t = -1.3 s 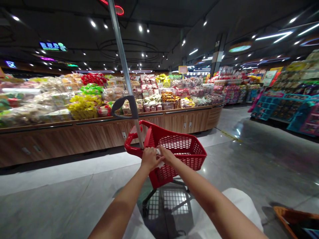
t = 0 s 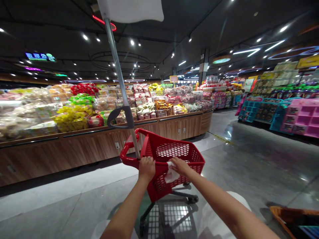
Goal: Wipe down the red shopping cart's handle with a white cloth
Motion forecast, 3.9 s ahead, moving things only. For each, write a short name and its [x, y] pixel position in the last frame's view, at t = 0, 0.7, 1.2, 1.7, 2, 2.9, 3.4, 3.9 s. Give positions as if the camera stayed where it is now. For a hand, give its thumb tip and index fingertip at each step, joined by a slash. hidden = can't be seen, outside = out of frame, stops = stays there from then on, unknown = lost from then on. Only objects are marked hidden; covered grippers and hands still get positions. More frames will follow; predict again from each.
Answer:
small red shopping cart: [165, 163] [167, 159] [166, 154] [165, 149] [164, 149] [167, 148] stops
white cloth: [171, 173] [187, 168] [157, 163] [156, 158] [168, 160] [174, 161] [163, 159] [160, 158]
left hand: [154, 161]/[153, 163] [154, 156]/[153, 158] [153, 153]/[152, 155] [153, 149]/[152, 151] [153, 149]/[152, 151] [156, 148]/[155, 151] stops
right hand: [170, 167]/[168, 163] [188, 167]/[184, 158] [157, 155]/[157, 155] [157, 154]/[156, 152] [169, 155]/[169, 154] [174, 155]/[175, 152] [163, 155]/[164, 153] [161, 153]/[159, 150]

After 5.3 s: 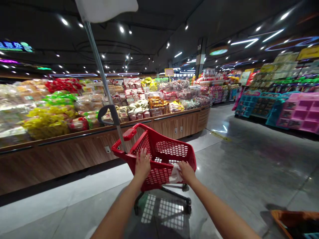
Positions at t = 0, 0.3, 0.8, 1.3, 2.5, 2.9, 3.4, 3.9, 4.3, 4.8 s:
small red shopping cart: [158, 158] [157, 159] [154, 166] [155, 171] [145, 173] [147, 173] [145, 174] [143, 180] [146, 173] [151, 173]
white cloth: [175, 175] [173, 177] [167, 189] [174, 209] [157, 224] [156, 229] [145, 230] [170, 208] [161, 204] [153, 216]
left hand: [151, 159]/[151, 155] [174, 169]/[172, 166] [168, 180]/[166, 175] [166, 187]/[163, 181] [141, 197]/[137, 179] [142, 197]/[137, 179] [140, 198]/[131, 180] unknown
right hand: [179, 169]/[177, 165] [174, 172]/[171, 168] [168, 183]/[167, 178] [180, 203]/[172, 192] [163, 210]/[154, 211] [157, 212]/[151, 194] [147, 221]/[143, 207] [173, 198]/[168, 197] [165, 193]/[161, 192] [158, 201]/[154, 198]

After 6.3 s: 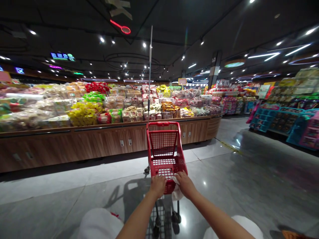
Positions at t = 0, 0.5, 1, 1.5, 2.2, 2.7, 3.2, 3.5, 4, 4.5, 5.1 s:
small red shopping cart: [166, 159] [165, 159] [166, 158] [165, 159] [166, 163] [171, 161] [176, 162] [174, 163] [171, 162] [168, 162] [160, 161]
white cloth: [177, 190] [178, 188] [180, 187] [183, 187] [175, 174] [178, 173] [180, 174] [177, 175] [196, 164] [208, 157] [195, 161]
left hand: [165, 179]/[166, 181] [166, 179]/[166, 181] [165, 179]/[166, 181] [164, 179]/[164, 181] [142, 175]/[143, 178] [165, 178]/[165, 175] unknown
right hand: [177, 180]/[172, 178] [178, 179]/[175, 177] [182, 180]/[177, 178] [181, 180]/[176, 178] [176, 174]/[170, 172] [180, 167]/[175, 165] [181, 168]/[177, 164] [179, 169]/[174, 166] [196, 159]/[192, 156] [212, 155]/[203, 150] [196, 160]/[189, 158]

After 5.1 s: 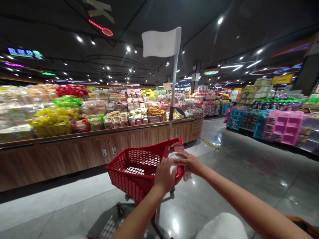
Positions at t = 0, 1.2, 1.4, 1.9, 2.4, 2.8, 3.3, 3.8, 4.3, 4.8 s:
small red shopping cart: [145, 169] [137, 171] [131, 169] [126, 169] [132, 173] [139, 173] [148, 173] [151, 172] stops
white cloth: [179, 165] [164, 165] [161, 168] [166, 166] [152, 173] [139, 183] [160, 179] [145, 182] [145, 184] [146, 186]
left hand: [175, 168]/[173, 159] [130, 167]/[130, 168] [141, 156]/[141, 158] [153, 163]/[148, 166] [138, 179]/[136, 177] [117, 175]/[119, 174] [143, 172]/[142, 176] [141, 172]/[140, 174] [142, 172]/[141, 176] [144, 173]/[142, 176]
right hand: [181, 163]/[174, 162] [164, 160]/[157, 157] [160, 163]/[153, 162] [171, 164]/[163, 156] [150, 167]/[144, 165] [141, 175]/[133, 171] [158, 171]/[155, 170] [151, 176]/[145, 169] [145, 174]/[143, 172] [146, 177]/[145, 175]

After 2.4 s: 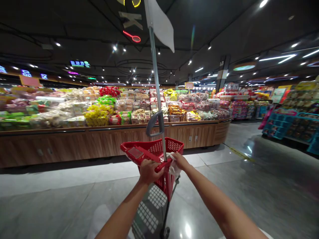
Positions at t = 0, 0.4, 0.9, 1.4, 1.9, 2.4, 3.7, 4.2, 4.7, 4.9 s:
small red shopping cart: [157, 163] [163, 163] [171, 165] [174, 165] [174, 166] [175, 166] [170, 165] [166, 161] [160, 159] [159, 159]
white cloth: [174, 166] [163, 173] [180, 174] [168, 173] [167, 175] [168, 177] [175, 177] [193, 186] [189, 187] [184, 197]
left hand: [163, 167]/[161, 166] [147, 161]/[148, 161] [167, 163]/[165, 166] [165, 163]/[164, 165] [166, 163]/[164, 166] [167, 164]/[165, 167] [173, 168]/[171, 167] [174, 169]/[171, 164] [178, 175]/[177, 178] [174, 174]/[173, 178]
right hand: [172, 161]/[167, 158] [165, 166]/[158, 161] [179, 166]/[176, 165] [173, 169]/[168, 162] [168, 166]/[166, 163] [168, 169]/[167, 167] [176, 171]/[174, 169] [197, 180]/[193, 176] [192, 183]/[186, 181] [185, 189]/[179, 184]

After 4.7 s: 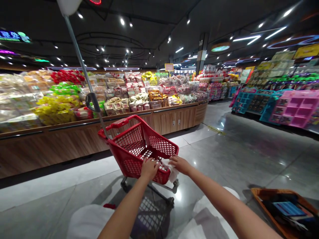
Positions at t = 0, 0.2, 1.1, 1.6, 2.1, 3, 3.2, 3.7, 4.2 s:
small red shopping cart: [140, 150] [139, 151] [142, 151] [146, 146] [149, 148] [148, 147] [148, 150] stops
white cloth: [171, 171] [166, 181] [164, 177] [166, 167] [169, 168] [152, 183] [153, 180] [152, 180] [157, 183]
left hand: [159, 163]/[159, 164] [155, 162]/[155, 165] [145, 165]/[149, 157] [149, 166]/[150, 161] [149, 168]/[150, 163] [149, 170]/[149, 165] [149, 170]/[150, 166] [149, 171]/[149, 167] [145, 172]/[147, 164]
right hand: [173, 166]/[168, 166] [167, 173]/[161, 171] [163, 169]/[161, 168] [165, 163]/[161, 161] [167, 164]/[163, 163] [150, 173]/[147, 158] [151, 150]/[152, 150] [144, 151]/[144, 153] [153, 174]/[152, 169]

